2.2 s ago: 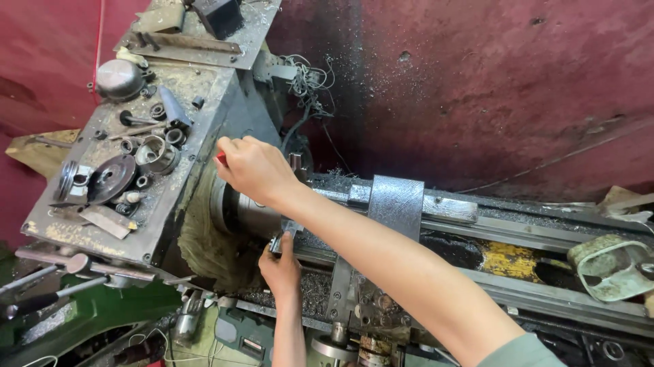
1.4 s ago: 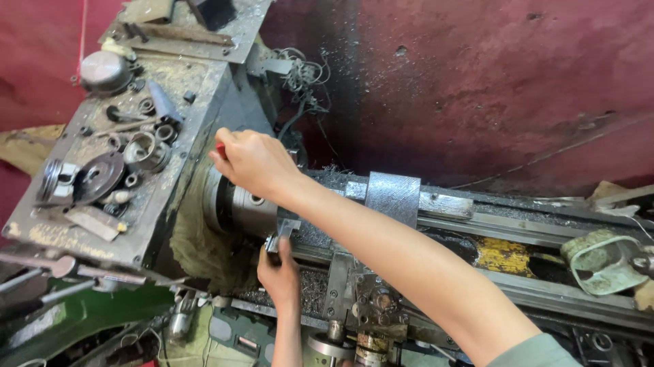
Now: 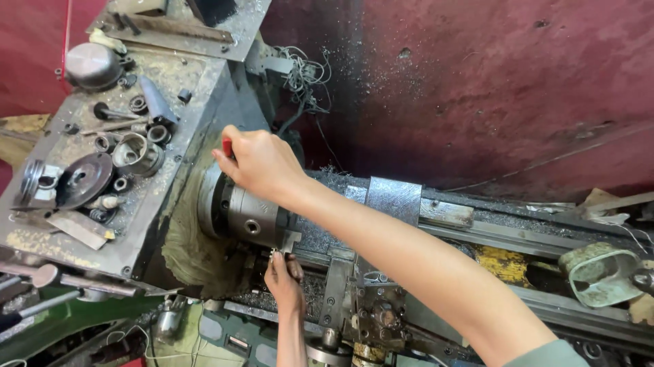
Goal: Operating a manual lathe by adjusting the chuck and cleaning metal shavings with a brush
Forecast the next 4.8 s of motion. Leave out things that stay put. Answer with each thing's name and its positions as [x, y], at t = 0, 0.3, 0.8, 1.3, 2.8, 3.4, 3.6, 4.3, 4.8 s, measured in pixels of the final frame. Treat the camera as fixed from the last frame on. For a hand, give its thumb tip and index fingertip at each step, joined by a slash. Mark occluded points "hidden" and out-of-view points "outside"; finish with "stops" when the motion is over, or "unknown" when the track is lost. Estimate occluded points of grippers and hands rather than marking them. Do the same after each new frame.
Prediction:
red-handled chuck key: [228, 148] [229, 138] [231, 140] [228, 139] [243, 143] [244, 147] [243, 149] [241, 146] [234, 138]
round steel lathe chuck: [257, 214] [258, 214] [258, 214] [258, 217] [258, 213] [257, 213] [257, 216] [259, 214] [248, 204]
left hand: [275, 255]/[288, 266] [275, 255]/[291, 260] [274, 250]/[293, 260] [274, 256]/[293, 260] [281, 248]/[283, 263] [290, 237]/[279, 261] [267, 245]/[285, 263] [267, 246]/[279, 268] [286, 183]/[276, 178]

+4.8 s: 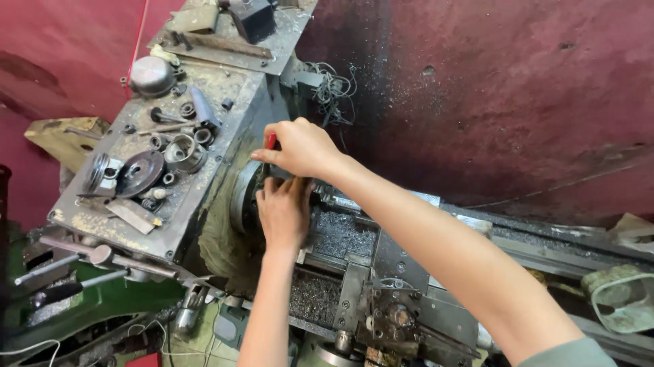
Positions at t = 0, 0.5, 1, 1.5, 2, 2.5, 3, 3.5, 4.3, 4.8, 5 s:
red-handled chuck key: [271, 142] [269, 132] [274, 137] [267, 143] [262, 153] [251, 158] [262, 148] [256, 147] [239, 153] [246, 169] [247, 151]
round steel lathe chuck: [276, 204] [271, 201] [269, 200] [276, 202] [280, 215] [279, 216] [283, 213] [284, 213] [282, 219] stops
left hand: [314, 186]/[304, 181] [311, 184]/[305, 184] [309, 186]/[306, 180] [301, 205]/[298, 200] [300, 239]/[304, 252] [294, 246]/[304, 254] [294, 249]/[306, 266] stops
right hand: [257, 158]/[269, 154] [253, 144]/[268, 143] [257, 150]/[270, 151] [250, 157]/[266, 158] [245, 166]/[262, 164] [241, 162]/[258, 160] [249, 155]/[267, 152] [244, 154]/[263, 154] [226, 161]/[250, 160] [228, 180]/[254, 177] [230, 161]/[256, 161]

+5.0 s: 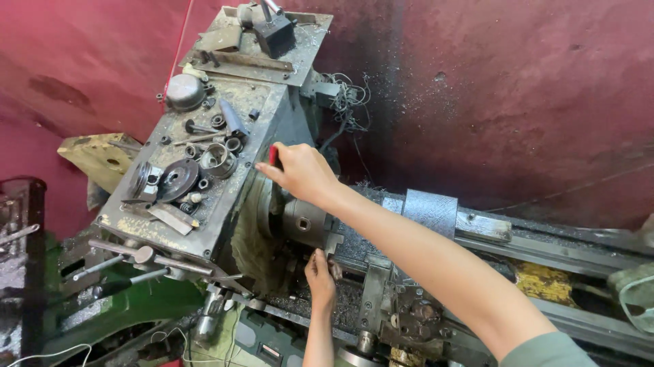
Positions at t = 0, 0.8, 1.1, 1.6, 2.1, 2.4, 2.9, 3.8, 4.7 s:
red-handled chuck key: [274, 155] [292, 145] [291, 129] [257, 183] [264, 170] [269, 160] [277, 160] [286, 142] [282, 151]
round steel lathe chuck: [306, 220] [307, 213] [307, 211] [305, 222] [306, 218] [294, 211] [292, 206] [307, 203] [308, 205]
left hand: [317, 250]/[327, 266] [318, 250]/[327, 264] [319, 251]/[327, 265] [317, 250]/[327, 265] [322, 245]/[307, 242] [336, 197]/[325, 188] [336, 177]/[326, 172] [319, 218]/[321, 227] [324, 217]/[317, 228]
right hand: [259, 164]/[282, 164] [273, 158]/[295, 161] [272, 140]/[297, 140] [250, 199]/[267, 187] [256, 188]/[275, 174] [263, 176]/[276, 164] [266, 176]/[283, 166] [275, 157]/[292, 152] [270, 164]/[286, 156]

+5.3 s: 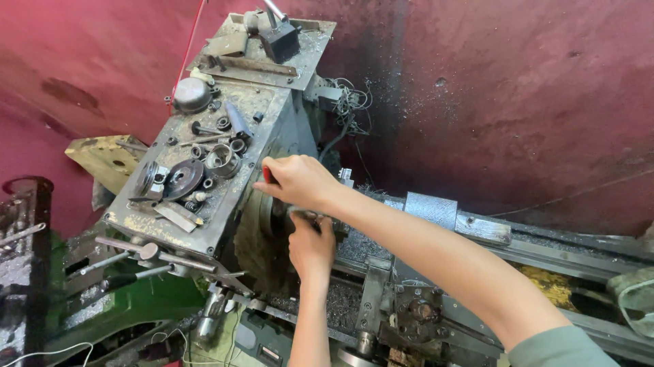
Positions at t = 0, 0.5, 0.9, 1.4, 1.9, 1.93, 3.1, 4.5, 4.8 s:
red-handled chuck key: [268, 174] [266, 166] [275, 157] [256, 183] [268, 181] [263, 183] [286, 155] [260, 179] [276, 164]
left hand: [322, 219]/[299, 218] [324, 221]/[316, 219] [324, 221]/[318, 221] [321, 237]/[315, 236] [319, 237]/[313, 237] [319, 237]/[313, 237] stops
right hand: [257, 188]/[273, 177] [262, 172]/[273, 164] [267, 169]/[281, 160] [252, 187]/[262, 177] [264, 184]/[274, 178] [261, 189]/[271, 181] [274, 165]/[292, 163] [262, 186]/[271, 179] [276, 168]/[283, 163]

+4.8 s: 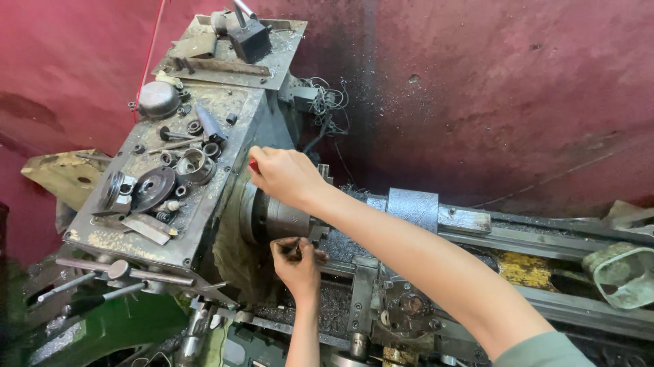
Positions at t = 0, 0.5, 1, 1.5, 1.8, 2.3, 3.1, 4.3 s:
red-handled chuck key: [253, 166] [255, 166] [256, 173] [262, 161] [243, 186] [255, 164] [233, 184] [256, 153]
right hand: [253, 170]/[261, 165] [254, 169]/[264, 165] [258, 178]/[264, 172] [260, 164]/[268, 163] [245, 193]/[252, 188] [256, 166]/[264, 164] [232, 195]/[243, 190] [252, 155]/[264, 156]

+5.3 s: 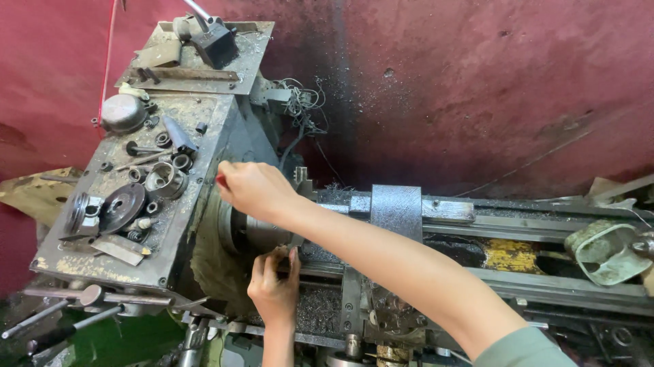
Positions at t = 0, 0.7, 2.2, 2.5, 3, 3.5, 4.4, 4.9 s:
red-handled chuck key: [221, 180] [231, 173] [235, 163] [238, 169] [222, 212] [238, 169] [234, 185] [234, 185]
round steel lathe chuck: [268, 231] [267, 225] [267, 227] [267, 225] [275, 199] [268, 225] stops
right hand: [221, 185]/[231, 182] [230, 179]/[240, 172] [228, 172]/[241, 173] [235, 172]/[244, 168] [216, 224]/[232, 218] [235, 171]/[242, 170] [228, 192]/[238, 187] [228, 191]/[240, 187]

